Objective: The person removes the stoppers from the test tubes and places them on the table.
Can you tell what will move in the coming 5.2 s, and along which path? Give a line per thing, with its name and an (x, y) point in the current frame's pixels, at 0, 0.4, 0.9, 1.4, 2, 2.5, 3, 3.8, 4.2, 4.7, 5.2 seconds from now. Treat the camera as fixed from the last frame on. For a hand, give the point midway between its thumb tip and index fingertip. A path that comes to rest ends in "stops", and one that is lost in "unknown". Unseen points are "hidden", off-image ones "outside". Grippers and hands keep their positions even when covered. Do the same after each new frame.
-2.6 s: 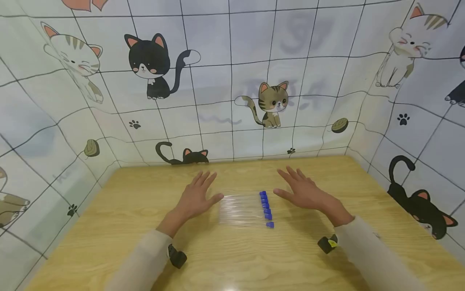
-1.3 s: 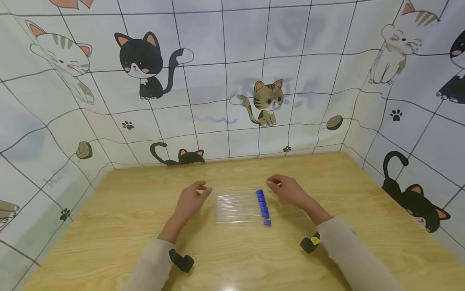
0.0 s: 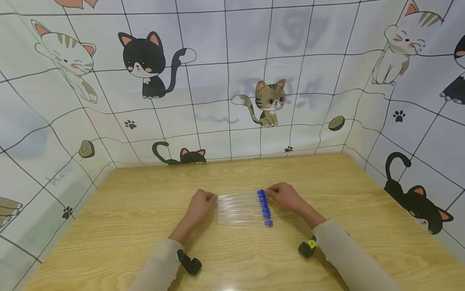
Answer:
clear test tube with blue stopper: (240, 194) (240, 194) (241, 194) (240, 189) (241, 183) (240, 182) (241, 184) stops
left hand: (219, 199) (217, 197) (219, 199) (218, 193) (220, 187) (220, 184) (222, 185) stops
right hand: (268, 192) (268, 192) (268, 192) (269, 187) (268, 183) (266, 178) (265, 180) (265, 183) stops

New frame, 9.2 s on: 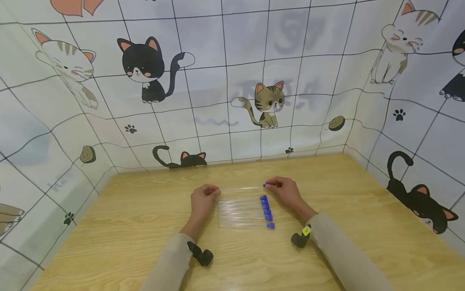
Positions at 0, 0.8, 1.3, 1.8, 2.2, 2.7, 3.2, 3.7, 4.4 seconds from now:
left hand: (222, 190) (224, 191) (223, 192) (223, 191) (223, 191) (222, 190) (216, 193) (219, 201) (220, 202)
right hand: (269, 185) (270, 187) (269, 186) (269, 186) (269, 185) (272, 183) (276, 188) (272, 196) (271, 197)

